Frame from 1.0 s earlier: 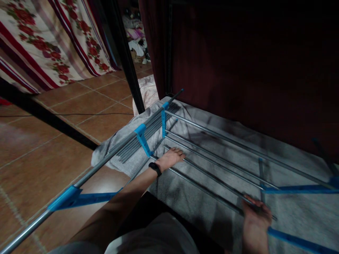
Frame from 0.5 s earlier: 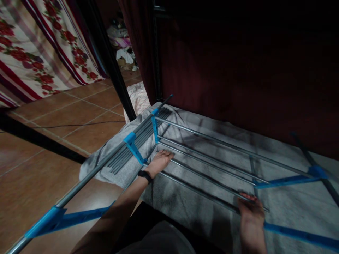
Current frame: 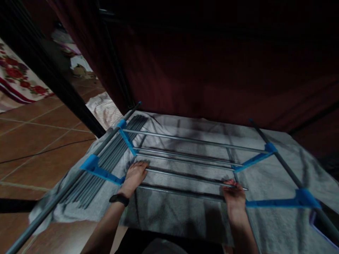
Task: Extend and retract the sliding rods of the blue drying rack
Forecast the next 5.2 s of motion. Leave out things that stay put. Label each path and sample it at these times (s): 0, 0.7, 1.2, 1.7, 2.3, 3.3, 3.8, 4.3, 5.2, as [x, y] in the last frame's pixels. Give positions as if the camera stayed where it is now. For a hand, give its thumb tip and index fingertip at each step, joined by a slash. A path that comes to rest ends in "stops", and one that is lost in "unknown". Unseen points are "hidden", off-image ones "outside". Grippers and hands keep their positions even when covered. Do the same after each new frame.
left hand: [145, 171]/[149, 168] [165, 176]/[163, 173] [171, 177]/[169, 175] [170, 177]/[171, 175] [165, 173]/[167, 169] [155, 171]/[156, 169] [148, 167]/[149, 165] [149, 170]/[148, 169] [156, 176]/[155, 174]

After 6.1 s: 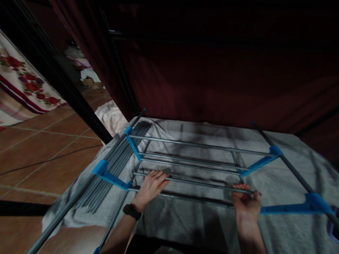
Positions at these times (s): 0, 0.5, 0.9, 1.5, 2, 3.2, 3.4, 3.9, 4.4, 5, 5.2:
grey metal rod: [191, 182] [211, 181] [242, 159] [184, 172] [190, 180] [190, 182] [188, 181] [189, 180] [189, 181] stops
left hand: [169, 181]/[169, 179] [167, 175]/[168, 176] [166, 176]/[168, 165] [175, 194]/[189, 189] [178, 181]/[180, 177] [166, 179]/[168, 179] [163, 178]/[165, 177] [154, 175]/[156, 173] [151, 175]/[154, 172] [156, 177]/[158, 176] [159, 178]/[160, 176]

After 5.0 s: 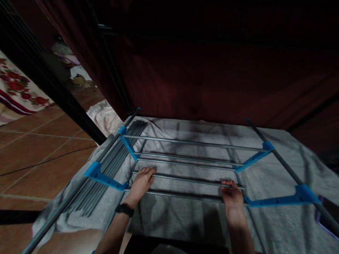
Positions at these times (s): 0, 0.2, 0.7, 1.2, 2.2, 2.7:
left hand: [153, 177]/[155, 176] [156, 177]/[157, 176] [158, 180]/[158, 176] [159, 180]/[159, 177] [168, 180]/[168, 177] [167, 178]/[168, 178]

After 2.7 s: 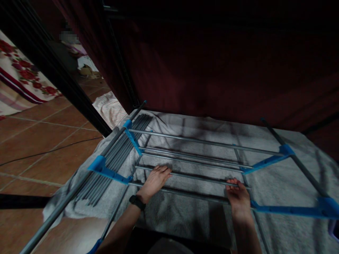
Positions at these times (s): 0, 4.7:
left hand: [171, 175]/[172, 174] [142, 172]/[150, 166]
right hand: [235, 183]/[238, 182] [245, 183]/[244, 184]

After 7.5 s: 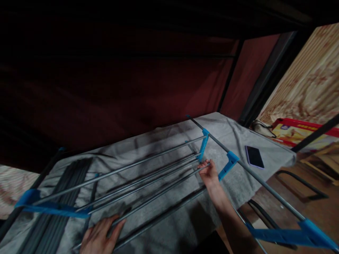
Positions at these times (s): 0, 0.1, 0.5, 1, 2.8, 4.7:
grey metal rod: [160, 194] [160, 192] [161, 193] [165, 196] [151, 203] [163, 195]
left hand: [112, 231]/[123, 221] [110, 231]/[123, 220] [127, 219]/[123, 219] [157, 205]/[155, 201] [144, 214]/[145, 205] [102, 232]/[108, 223]

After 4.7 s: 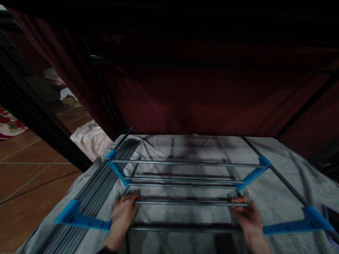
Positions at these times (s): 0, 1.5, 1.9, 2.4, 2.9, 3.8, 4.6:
grey metal rod: [186, 203] [180, 204] [181, 206] [179, 208] [180, 204] [189, 204] [192, 199]
left hand: [134, 204]/[139, 198] [165, 208]/[166, 203] [165, 210]/[166, 203] [164, 210]/[165, 202] [158, 204]/[160, 202] [139, 202]/[143, 196] [141, 198]/[141, 197]

